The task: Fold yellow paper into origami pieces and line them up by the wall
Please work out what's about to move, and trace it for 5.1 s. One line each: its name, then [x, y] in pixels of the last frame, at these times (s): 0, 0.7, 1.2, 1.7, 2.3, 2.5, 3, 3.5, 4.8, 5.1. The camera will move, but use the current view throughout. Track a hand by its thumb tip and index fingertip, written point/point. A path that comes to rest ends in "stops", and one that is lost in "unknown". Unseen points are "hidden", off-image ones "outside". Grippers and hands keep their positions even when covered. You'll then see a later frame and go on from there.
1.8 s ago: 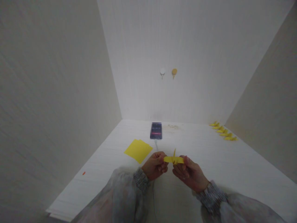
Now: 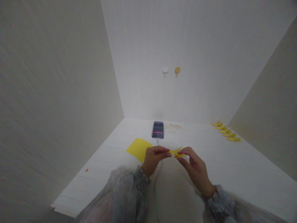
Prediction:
yellow origami crane: [176, 153] [176, 153] [176, 153] [175, 153] [173, 153] [172, 152] [173, 152] [176, 159] [177, 158] [178, 155]
left hand: [170, 155]/[168, 151] [169, 154]/[167, 153] [162, 145]/[163, 143] [168, 152]/[161, 142] [172, 156]/[167, 144] [172, 154]/[165, 143] [172, 155]/[165, 143] [174, 161]/[168, 148] [176, 161]/[171, 147] [176, 160]/[171, 147]
right hand: [179, 158]/[179, 155] [178, 158]/[178, 155] [178, 159]/[178, 156] [178, 158]/[177, 155] [176, 158]/[174, 154] [177, 155]/[177, 155] [176, 156]/[175, 157] [185, 147]/[182, 158] [181, 159]/[184, 165] [180, 159]/[182, 162]

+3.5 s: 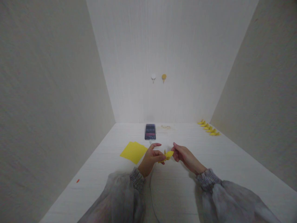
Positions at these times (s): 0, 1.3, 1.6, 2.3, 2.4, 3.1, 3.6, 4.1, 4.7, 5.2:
yellow origami crane: [168, 155] [170, 153] [171, 151] [223, 145] [227, 145] [221, 137] stops
left hand: [166, 156]/[161, 146] [168, 156]/[163, 145] [168, 156]/[163, 145] [171, 159]/[169, 156] [171, 159]/[169, 156] [172, 159]/[170, 157] stops
right hand: [175, 144]/[173, 153] [172, 154]/[174, 159] [172, 155]/[173, 157] unknown

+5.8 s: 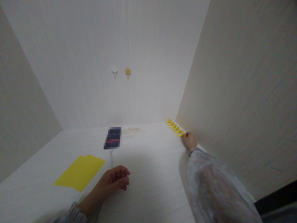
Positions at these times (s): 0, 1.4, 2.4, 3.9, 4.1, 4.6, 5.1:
yellow square paper sheet: [81, 172] [89, 173] [115, 164] [128, 176] [126, 176] [123, 181] [119, 183]
left hand: [128, 178]/[128, 175] [100, 178]/[96, 173] [91, 159]/[110, 157] [105, 167]/[117, 161] [104, 166]/[117, 165] [111, 171]/[120, 164] [114, 179]/[122, 167]
right hand: [185, 135]/[185, 135] [111, 178]/[107, 175] [115, 164]/[111, 163] [132, 173]/[128, 174] [132, 175]/[125, 176] [128, 188]/[121, 191] [128, 186]/[117, 191]

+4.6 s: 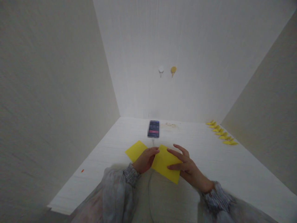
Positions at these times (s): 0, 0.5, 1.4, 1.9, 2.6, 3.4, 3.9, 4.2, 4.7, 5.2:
yellow square paper sheet: [167, 164] [163, 164] [168, 152] [170, 161] [171, 163] [171, 165] [172, 171] [172, 168] [170, 168] [168, 169]
left hand: [161, 152]/[166, 150] [164, 158]/[169, 153] [166, 159]/[168, 149] [169, 161]/[171, 158] [164, 153]/[163, 152] [165, 154]/[162, 153] [167, 157]/[166, 155] [165, 155]/[164, 154] [164, 153]/[164, 153] [163, 151]/[164, 153]
right hand: [175, 169]/[168, 169] [174, 168]/[166, 168] [176, 153]/[174, 155] [173, 157]/[172, 152] [172, 156]/[172, 159] [171, 158]/[171, 159] [173, 155]/[170, 156] stops

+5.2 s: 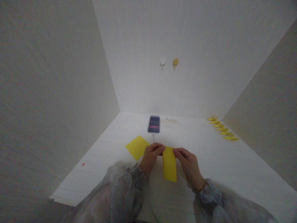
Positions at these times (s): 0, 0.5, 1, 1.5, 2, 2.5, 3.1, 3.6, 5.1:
yellow square paper sheet: [169, 164] [170, 163] [170, 160] [168, 160] [168, 160] [169, 171] [171, 166] [175, 164] [171, 151]
left hand: [165, 147]/[166, 149] [166, 148]/[167, 150] [168, 150]/[170, 152] [168, 150]/[168, 153] [168, 151]/[169, 153] [171, 160]/[170, 163] [171, 159]/[170, 162] [173, 162]/[173, 164] [167, 147]/[168, 148]
right hand: [175, 150]/[171, 151] [175, 149]/[172, 149] [177, 148]/[173, 148] [175, 148]/[173, 150] [175, 149]/[173, 151] [170, 153]/[169, 157] [174, 149]/[173, 153] [177, 148]/[177, 152] [174, 149]/[172, 154]

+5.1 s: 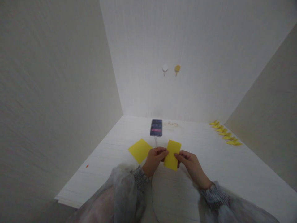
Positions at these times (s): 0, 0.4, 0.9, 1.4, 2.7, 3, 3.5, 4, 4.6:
yellow square paper sheet: [173, 155] [172, 157] [173, 161] [174, 157] [174, 156] [175, 157] [176, 159] [176, 161] [173, 165]
left hand: [169, 152]/[170, 152] [168, 153]/[168, 155] [169, 154]/[170, 155] [171, 157]/[172, 156] stops
right hand: [175, 153]/[174, 158] [178, 154]/[176, 162] [177, 158]/[172, 153] [180, 160]/[172, 153] [177, 157]/[175, 157] [178, 156]/[176, 157] [178, 156]/[176, 157] [180, 153]/[177, 157] [174, 156]/[172, 160]

